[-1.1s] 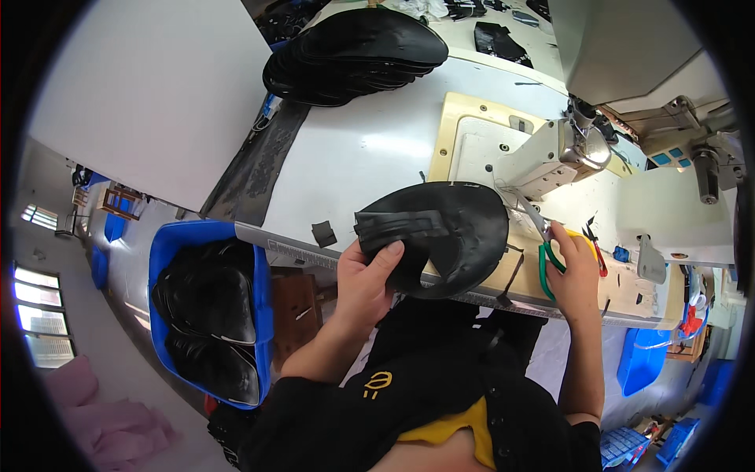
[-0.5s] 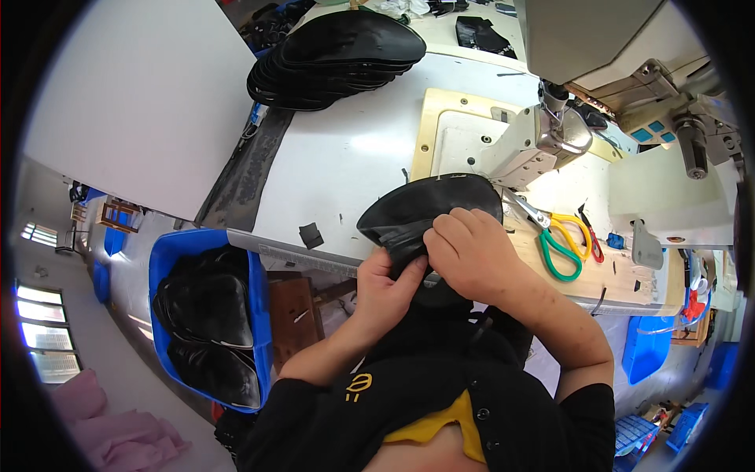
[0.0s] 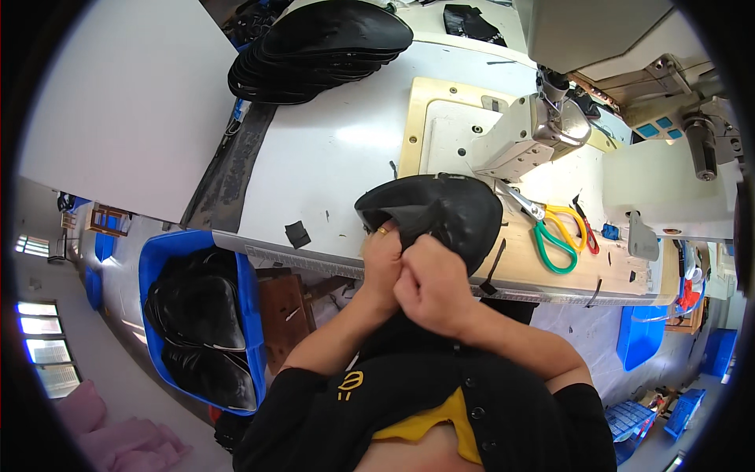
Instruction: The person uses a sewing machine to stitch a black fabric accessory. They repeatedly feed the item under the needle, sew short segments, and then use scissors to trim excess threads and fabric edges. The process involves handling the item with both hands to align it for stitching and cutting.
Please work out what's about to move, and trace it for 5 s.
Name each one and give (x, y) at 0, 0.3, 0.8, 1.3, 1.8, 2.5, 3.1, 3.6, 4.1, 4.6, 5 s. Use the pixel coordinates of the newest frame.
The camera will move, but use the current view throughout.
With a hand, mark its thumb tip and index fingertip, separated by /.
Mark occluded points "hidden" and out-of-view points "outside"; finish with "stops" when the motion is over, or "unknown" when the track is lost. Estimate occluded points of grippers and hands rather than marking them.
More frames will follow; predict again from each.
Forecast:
black fabric accessory: (434, 222) (432, 228) (433, 228) (442, 232) (444, 228) (431, 237) (427, 241) (425, 250) (435, 256) (442, 263) (442, 257)
scissors with green and yellow handles: (541, 218) (541, 218) (541, 218) (541, 218) (541, 218) (537, 222) (483, 254) (482, 244) (483, 243) (490, 250) (513, 215)
left hand: (422, 240)/(422, 225) (414, 231)/(414, 215) (406, 238)/(413, 224) (404, 245)/(414, 232) (406, 228)/(418, 214) (382, 233)/(380, 217) (385, 244)/(379, 221) (392, 251)/(393, 231) (405, 254)/(407, 233) (421, 266)/(418, 257) (401, 246)/(397, 236)
right hand: (405, 263)/(409, 258) (460, 203)/(465, 180) (421, 237)/(426, 209) (429, 247)/(427, 223) (447, 252)/(463, 193) (549, 245)/(551, 206) (478, 279)/(478, 231) (493, 255)/(473, 222) (505, 248)/(474, 219) (498, 269)/(477, 226) (503, 250)/(498, 193)

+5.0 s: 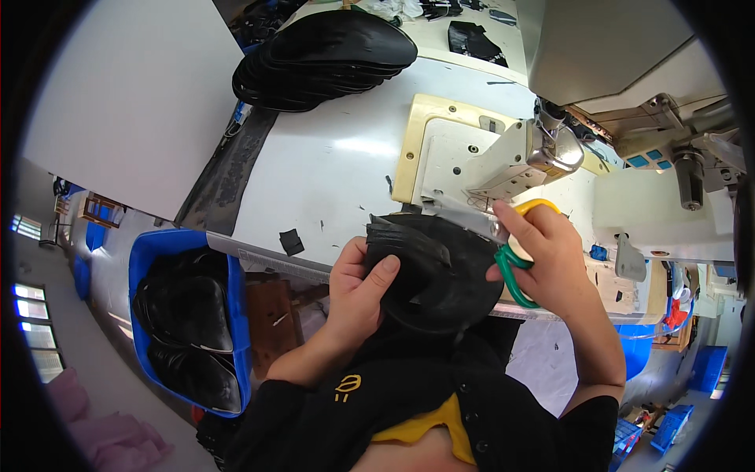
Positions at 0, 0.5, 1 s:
scissors with green and yellow handles: (505, 236) (500, 245) (491, 254)
right hand: (493, 268)/(492, 213) (494, 268)/(490, 224) (474, 288)/(480, 231)

